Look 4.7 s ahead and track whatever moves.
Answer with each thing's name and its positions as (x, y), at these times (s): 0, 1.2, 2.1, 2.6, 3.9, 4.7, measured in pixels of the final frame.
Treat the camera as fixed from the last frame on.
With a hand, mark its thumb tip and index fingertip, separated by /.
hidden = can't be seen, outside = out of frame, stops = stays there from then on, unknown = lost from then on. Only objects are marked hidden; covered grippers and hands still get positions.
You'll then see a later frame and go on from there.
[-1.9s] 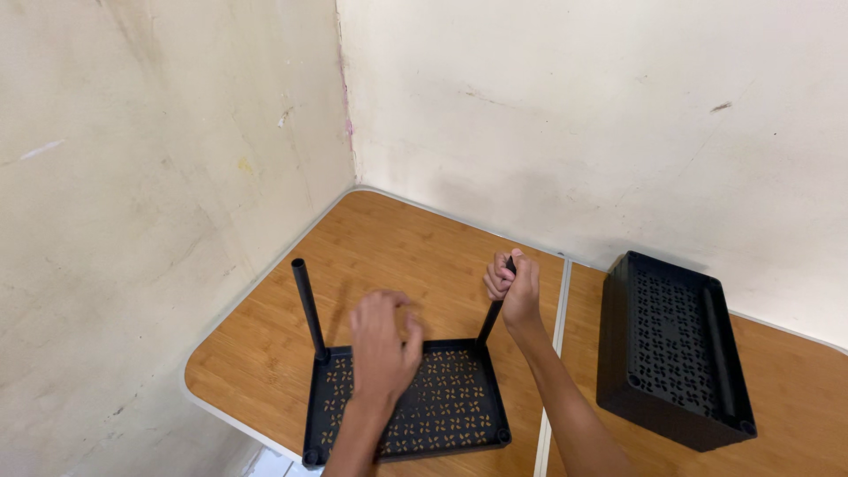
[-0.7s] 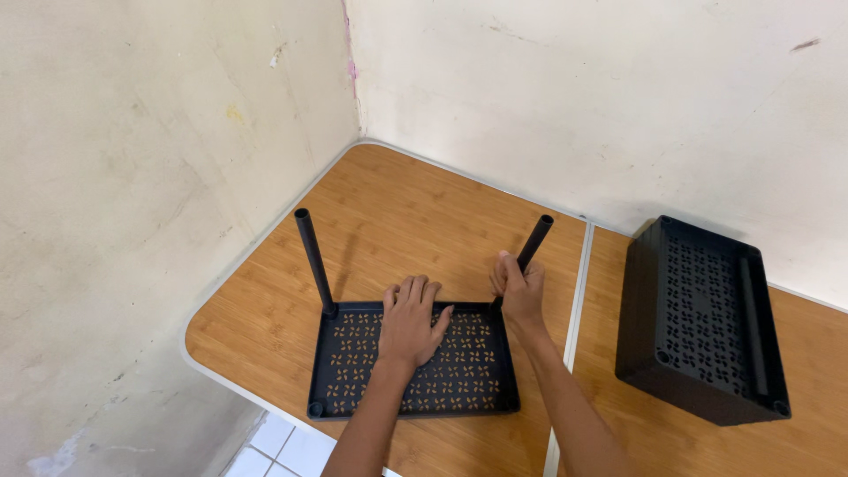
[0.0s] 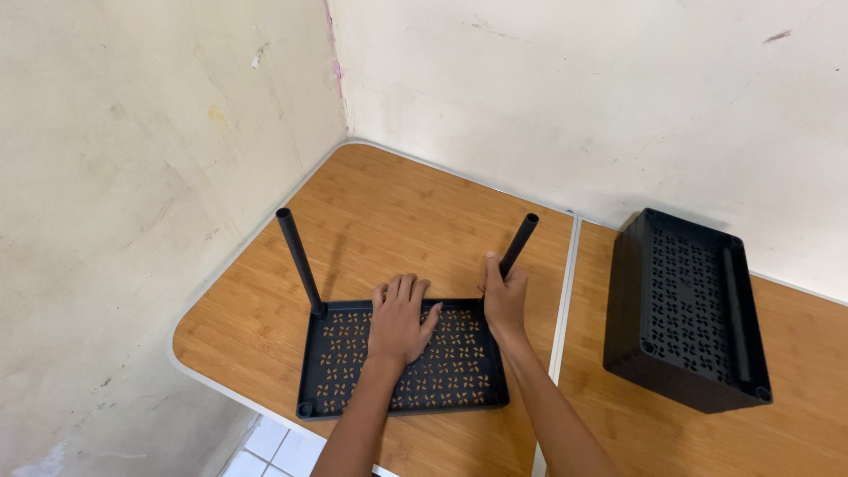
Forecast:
right hand: (491, 253)/(491, 286) (485, 257)/(489, 283) (503, 224)/(509, 249) (481, 301)/(486, 297) (489, 303)/(487, 289) (538, 207)/(535, 248)

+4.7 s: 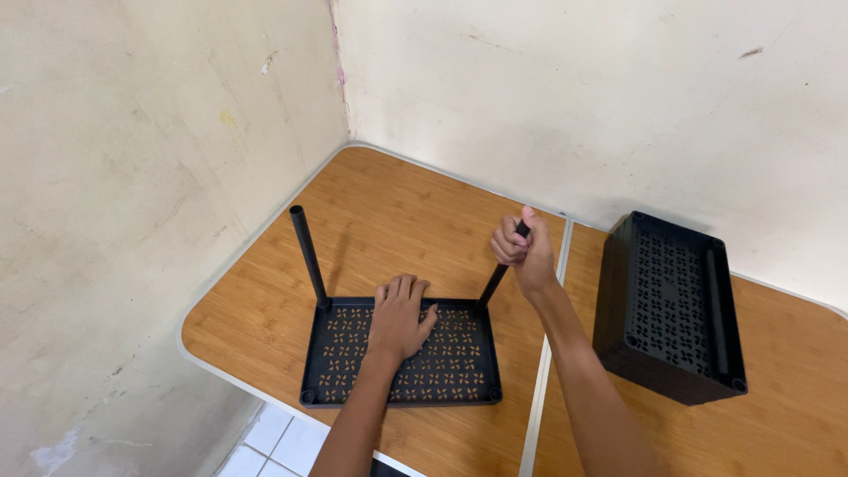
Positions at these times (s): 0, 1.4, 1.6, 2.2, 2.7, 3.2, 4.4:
black perforated plastic tray: (401, 351) (422, 325) (434, 313) (422, 321) (447, 284) (468, 273) (470, 297)
black plastic tube: (504, 264) (527, 320) (525, 336) (488, 352) (403, 298) (383, 269) (382, 279)
black plastic tube: (310, 257) (421, 197) (462, 191) (488, 205) (560, 239) (600, 289) (594, 305)
left hand: (435, 306)/(424, 283) (469, 362)/(461, 295) (469, 391)/(472, 311) (478, 409)/(466, 329) (420, 327)/(426, 303) (401, 262)/(407, 265) (398, 260)/(402, 282)
right hand: (529, 205)/(527, 245) (511, 357)/(495, 327) (521, 357)/(501, 340) (486, 342)/(478, 338) (485, 321)/(484, 308) (470, 321)/(489, 286) (462, 338)/(487, 312)

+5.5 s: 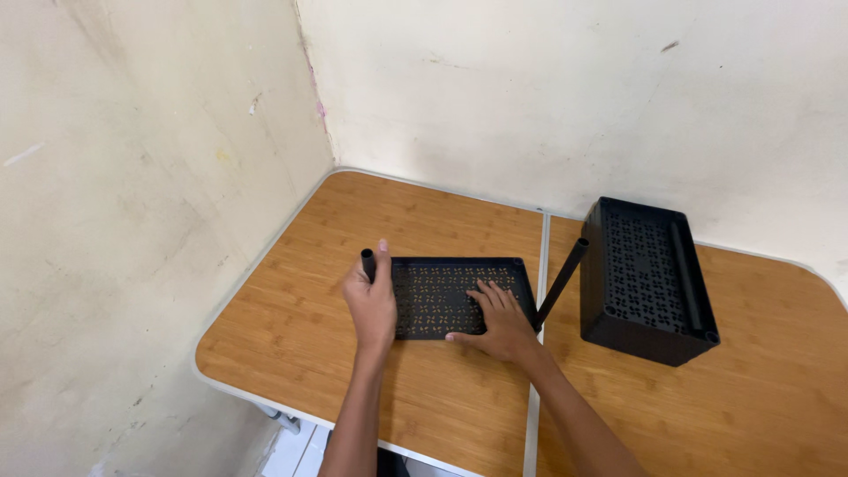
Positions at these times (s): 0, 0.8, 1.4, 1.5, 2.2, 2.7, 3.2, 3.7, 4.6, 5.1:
black perforated plastic tray: (456, 298) (453, 297) (458, 292) (457, 293) (461, 292) (429, 325) (429, 325) (429, 325) (429, 325) (423, 308)
black plastic tube: (372, 293) (370, 289) (370, 287) (367, 287) (370, 288) (368, 276) (341, 291) stops
black plastic tube: (559, 284) (559, 284) (559, 284) (559, 284) (559, 284) (559, 284) (524, 286) stops
left hand: (382, 245)/(378, 285) (385, 253)/(375, 287) (383, 253)/(378, 288) (387, 259)/(373, 291) (387, 251)/(373, 286) (379, 240)/(375, 271) (322, 234)/(342, 267) (313, 236)/(319, 275) (296, 236)/(326, 280) (438, 299)/(429, 279)
right hand: (447, 341)/(474, 289) (449, 340)/(470, 289) (448, 338)/(471, 287) (448, 338)/(470, 287) (449, 339)/(472, 288) (511, 297)/(509, 287) (546, 229)/(521, 256) (543, 230)/(534, 265) (518, 239)/(531, 273) (535, 246)/(530, 261)

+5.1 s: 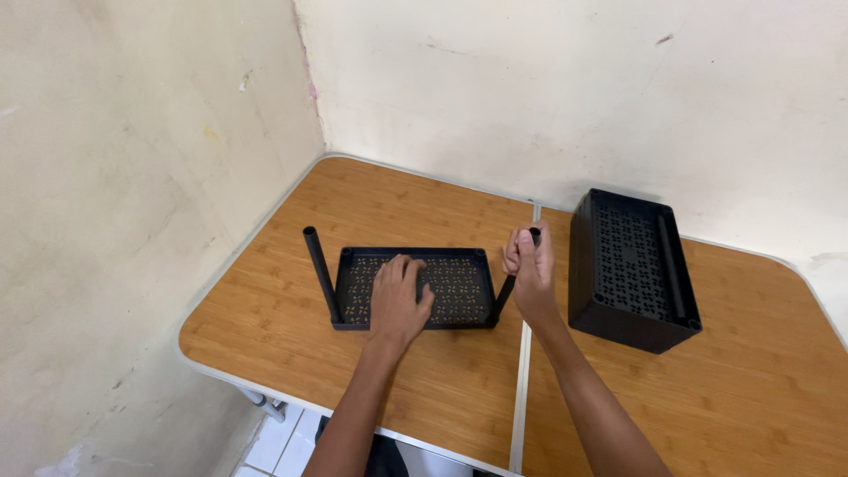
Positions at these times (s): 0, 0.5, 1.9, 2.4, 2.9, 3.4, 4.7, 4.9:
black plastic tube: (513, 277) (516, 275) (505, 274) (507, 273) (513, 255) stops
left hand: (427, 283)/(419, 263) (419, 297)/(408, 272) (417, 295)/(406, 271) (417, 296)/(405, 271) (416, 295)/(405, 271) (379, 267)/(366, 250) (325, 206)/(336, 244) (319, 207)/(320, 246)
right hand: (526, 232)/(520, 246) (501, 270)/(496, 290) (534, 214)/(520, 245) (533, 207)/(522, 232) (438, 272)/(437, 261) (420, 296)/(424, 267) stops

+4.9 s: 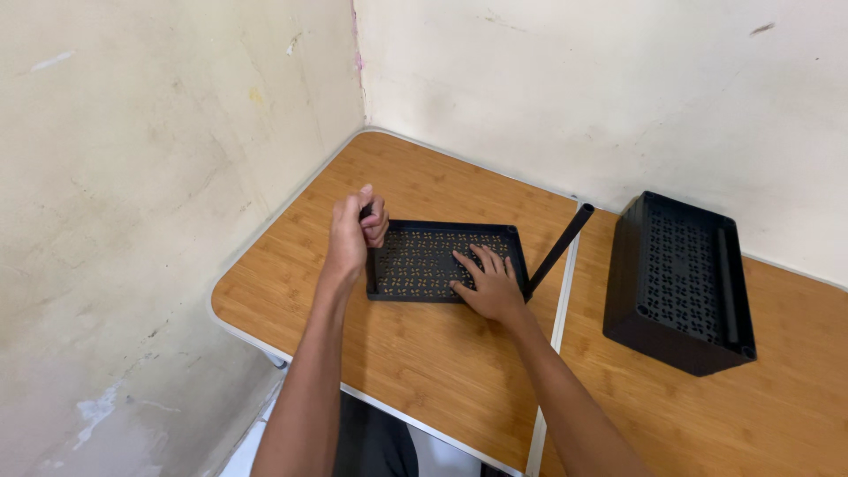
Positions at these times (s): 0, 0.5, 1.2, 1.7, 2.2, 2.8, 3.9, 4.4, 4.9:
left hand: (363, 183)/(359, 224) (370, 186)/(381, 222) (385, 214)/(384, 228) (382, 201)/(371, 236) (380, 230)/(375, 266) (382, 235)/(388, 263) (392, 247)/(379, 277) (385, 229)/(379, 264) (383, 239)/(388, 268)

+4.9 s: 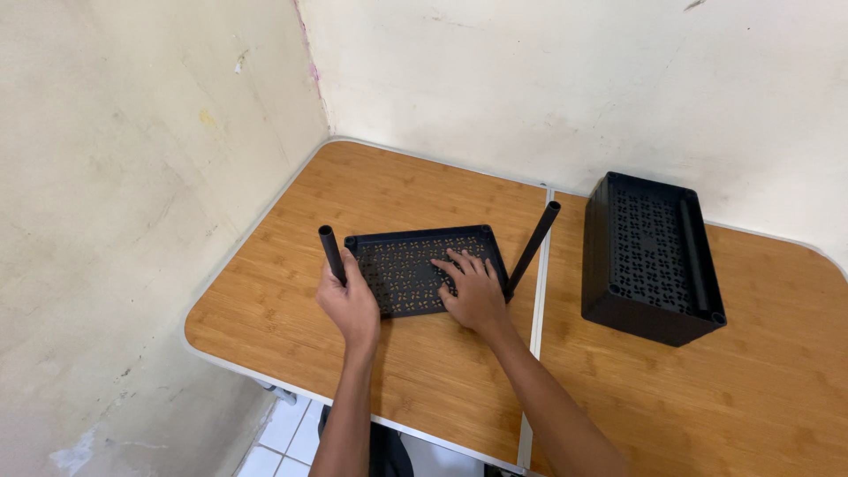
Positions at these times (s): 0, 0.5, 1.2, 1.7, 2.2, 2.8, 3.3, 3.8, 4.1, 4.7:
left hand: (347, 252)/(356, 281) (349, 254)/(354, 280) (344, 243)/(345, 262) (343, 210)/(335, 252) (340, 209)/(342, 254) (348, 254)/(357, 269) (352, 255)/(350, 287) (343, 226)/(340, 264) (345, 233)/(344, 267) (352, 250)/(348, 281)

